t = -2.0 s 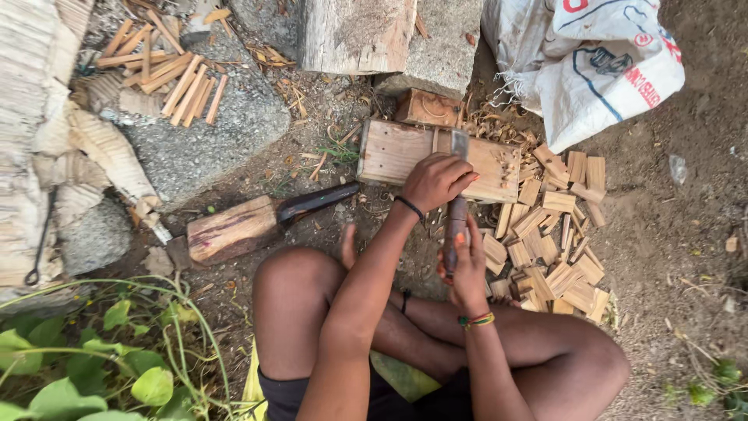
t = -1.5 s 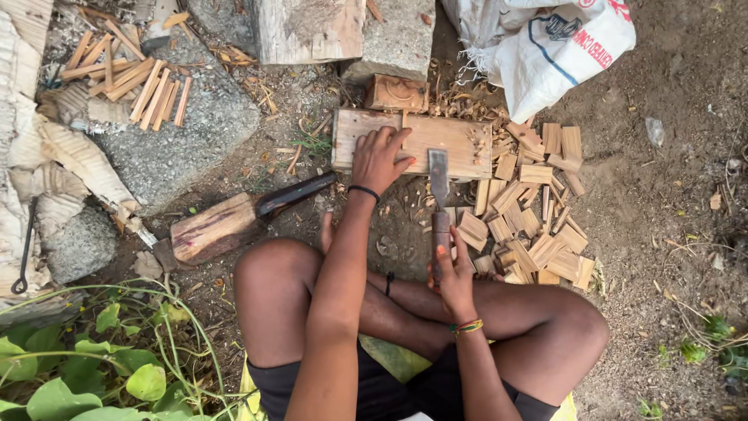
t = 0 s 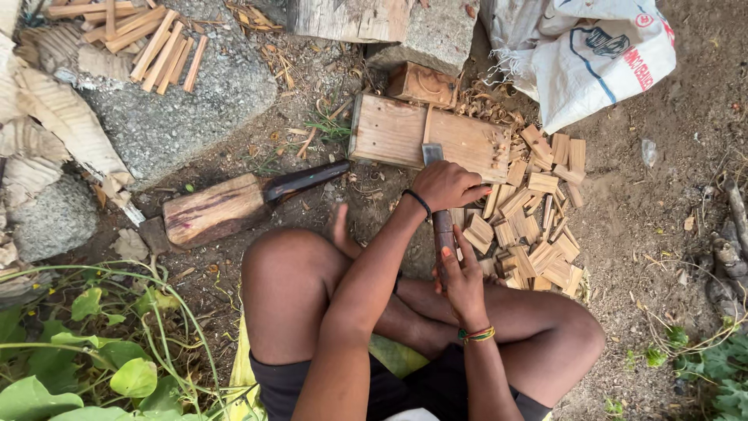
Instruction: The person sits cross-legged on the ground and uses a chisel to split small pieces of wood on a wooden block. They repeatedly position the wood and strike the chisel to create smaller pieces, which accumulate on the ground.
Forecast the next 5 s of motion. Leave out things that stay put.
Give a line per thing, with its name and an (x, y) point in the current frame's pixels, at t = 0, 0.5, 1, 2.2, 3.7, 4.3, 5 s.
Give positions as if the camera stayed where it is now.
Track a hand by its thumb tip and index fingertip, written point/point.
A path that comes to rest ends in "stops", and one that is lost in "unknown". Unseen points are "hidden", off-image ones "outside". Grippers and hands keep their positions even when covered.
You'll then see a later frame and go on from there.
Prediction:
wood-handled chisel: (441, 213) (438, 211) (433, 207) (431, 179) (452, 209) (447, 206) (456, 212)
thin wooden stick: (428, 124) (428, 124) (428, 124) hidden (453, 122) (458, 120) (478, 125)
left hand: (488, 191)/(472, 189) (484, 186)/(460, 189) (480, 186)/(454, 188) (480, 160)/(456, 156) (434, 151)/(434, 131) (434, 149)/(437, 123) (443, 153)/(437, 108)
right hand: (444, 248)/(455, 225) (442, 250)/(452, 226) (429, 246)/(444, 223) (422, 205)/(438, 186) (450, 241)/(454, 226) (445, 241)/(448, 227) (456, 246)/(462, 226)

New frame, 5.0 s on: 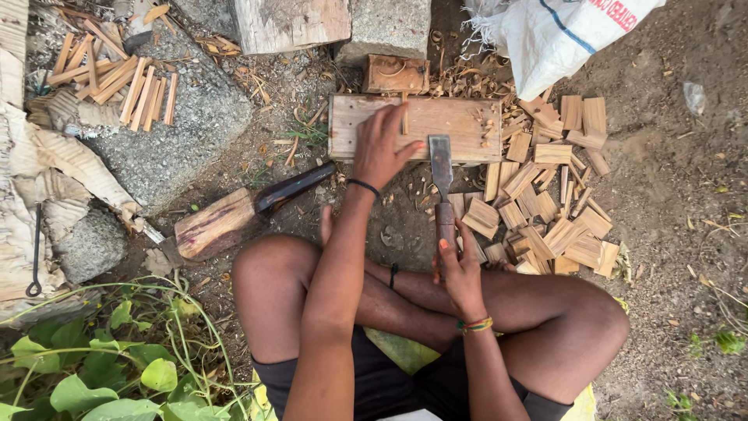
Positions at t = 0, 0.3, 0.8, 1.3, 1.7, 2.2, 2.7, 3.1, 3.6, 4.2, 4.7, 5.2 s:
wood-handled chisel: (444, 205) (432, 207) (431, 204) (430, 205) (431, 202) (430, 202) (425, 192) (419, 185) (421, 171) (423, 175) (426, 205) (427, 206)
left hand: (424, 144)/(405, 100) (476, 194)/(473, 169) (471, 182)/(453, 182) (469, 182)/(448, 184) (469, 181)/(448, 182) (467, 179)/(444, 182) (460, 163)/(442, 167) (458, 157)/(441, 161) (461, 139)/(443, 140) (459, 154)/(447, 153) (463, 186)/(444, 187) (464, 184)/(442, 188)
right hand: (444, 240)/(456, 219) (440, 244)/(447, 222) (441, 240)/(445, 221) (441, 241)/(444, 221) (442, 240)/(445, 220) (440, 240)/(445, 220) (430, 228)/(436, 210) (421, 221)/(431, 201) (412, 201)/(424, 182) (432, 212)/(436, 194) (436, 239)/(440, 218) (439, 237)/(441, 218)

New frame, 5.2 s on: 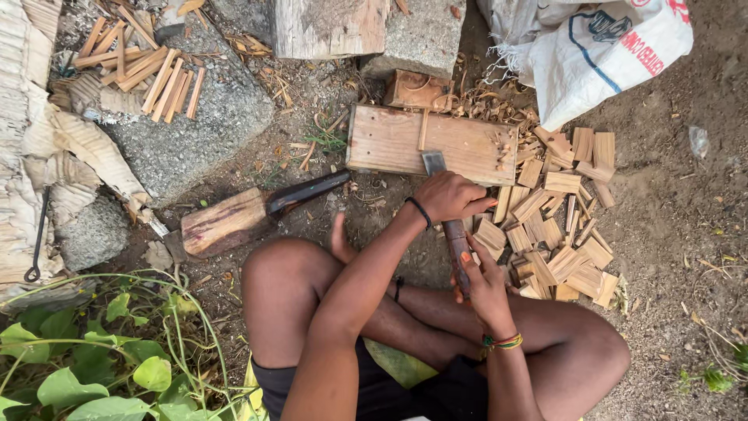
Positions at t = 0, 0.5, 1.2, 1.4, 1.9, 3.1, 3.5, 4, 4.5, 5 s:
wood-handled chisel: (452, 221) (452, 220) (444, 217) (442, 216) (440, 210) (429, 187) (444, 186) (458, 193) (462, 225) (456, 223)
thin wooden stick: (423, 130) (423, 130) (423, 130) (423, 130) (423, 130) hidden (413, 142) (430, 131) stops
left hand: (492, 203)/(468, 204) (492, 202)/(467, 203) (486, 195)/(466, 197) (485, 194)/(466, 195) (485, 192)/(462, 192) (482, 162)/(469, 155) (433, 149)/(424, 141) (435, 163)/(433, 131) (469, 172)/(460, 127) (505, 207)/(477, 205)
right hand: (464, 254)/(464, 234) (464, 254)/(465, 234) (451, 253)/(458, 233) (444, 251)/(452, 232) (441, 244)/(449, 225) (420, 208)/(429, 193) (462, 213)/(449, 219) (472, 223)/(458, 230) (466, 262)/(475, 244) (463, 261)/(469, 241)

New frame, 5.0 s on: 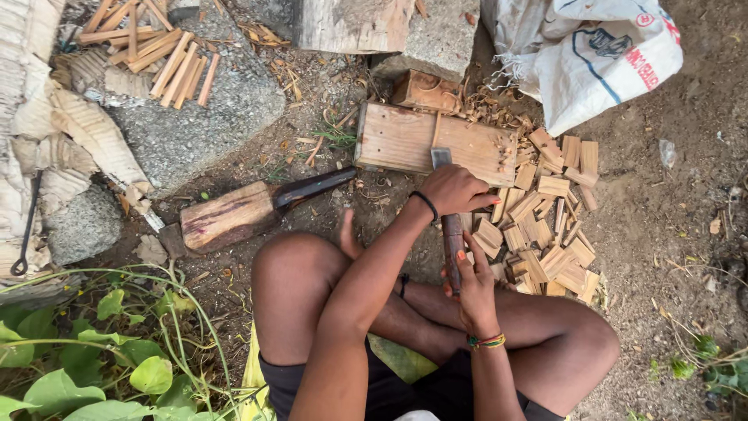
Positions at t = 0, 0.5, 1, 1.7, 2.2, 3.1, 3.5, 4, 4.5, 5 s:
wood-handled chisel: (450, 216) (447, 214) (442, 205) (434, 184) (431, 181) (451, 220) (450, 219) (445, 218) (439, 215) (436, 204)
left hand: (496, 201)/(468, 200) (492, 198)/(462, 196) (490, 191)/(463, 187) (486, 168)/(465, 162) (482, 157)/(461, 154) (498, 202)/(474, 204) (493, 200)/(471, 201) (488, 196)/(470, 197) (486, 199)/(464, 197) (483, 190)/(457, 189)
right hand: (460, 252)/(462, 233) (454, 250)/(460, 231) (445, 239)/(451, 221) (434, 212)/(442, 199) (436, 211)/(438, 198) (464, 252)/(462, 238) (462, 250)/(461, 235) (455, 250)/(456, 234) (441, 249)/(448, 233) (436, 238)/(443, 224)

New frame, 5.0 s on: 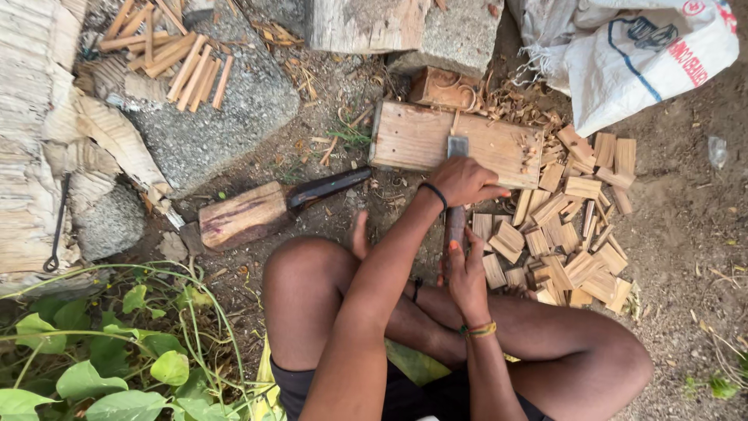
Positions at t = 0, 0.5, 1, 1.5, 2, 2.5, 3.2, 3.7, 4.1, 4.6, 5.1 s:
wood-handled chisel: (456, 208) (458, 195) (454, 185) (485, 203) (477, 208) (478, 208) (480, 207) (479, 209) (476, 206) (471, 209) (465, 212)
thin wooden stick: (455, 124) (457, 126) (460, 127) (463, 129) (461, 125) (460, 127) (461, 126) (455, 147) (432, 148) (247, 76) hidden
left hand: (507, 194)/(479, 192) (511, 179)/(486, 177) (503, 163)/(489, 159) (460, 147)/(448, 123) (459, 154)/(453, 131) (456, 155)/(450, 130) (453, 150)/(442, 131) (447, 149)/(446, 143) (414, 151)/(422, 147) (240, 104)/(235, 94) (118, 31)/outside
right hand: (454, 244)/(462, 229) (458, 228)/(466, 213) (461, 213)/(456, 202) (484, 235)/(475, 234) (474, 241)/(469, 240) (472, 240)/(469, 240) (473, 239)/(471, 239) (471, 239)/(469, 239) (467, 237)/(465, 236) (458, 242)/(459, 247) (445, 242)/(449, 249)

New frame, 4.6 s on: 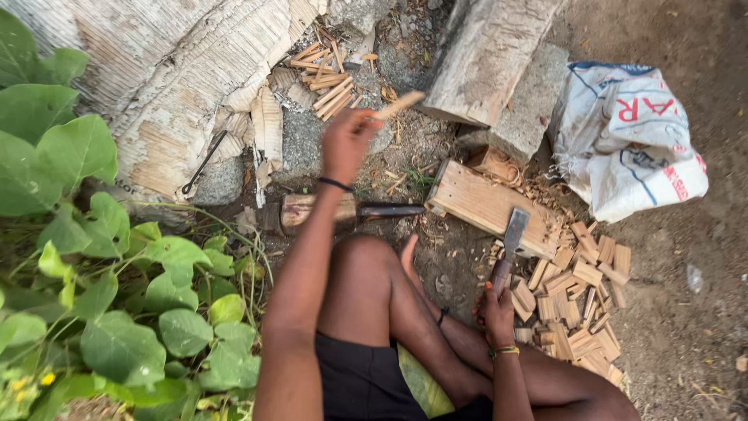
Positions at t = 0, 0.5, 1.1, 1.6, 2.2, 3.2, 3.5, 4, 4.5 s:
wood-handled chisel: (504, 262) (498, 263) (500, 258) (498, 266) (493, 254) (510, 258) (510, 257) (525, 259) (523, 263)
thin wooden stick: hidden hidden hidden hidden hidden (618, 274) (546, 220) (516, 205) (507, 199)
left hand: (378, 124)/(375, 119) (319, 66)/(287, 37) (420, 172)/(413, 160) (593, 297)/(597, 287) (608, 302)/(615, 303) (609, 283)/(603, 277) (540, 233)/(529, 228) (515, 217)/(502, 210) (507, 209)/(491, 205)
right hand: (489, 287)/(487, 294) (477, 285)/(478, 294) (481, 281)/(485, 286) (479, 300)/(484, 296) (478, 293)/(475, 290) (491, 287)/(490, 286) (493, 280)/(494, 285) (510, 286)/(510, 287) (505, 287)/(505, 291)

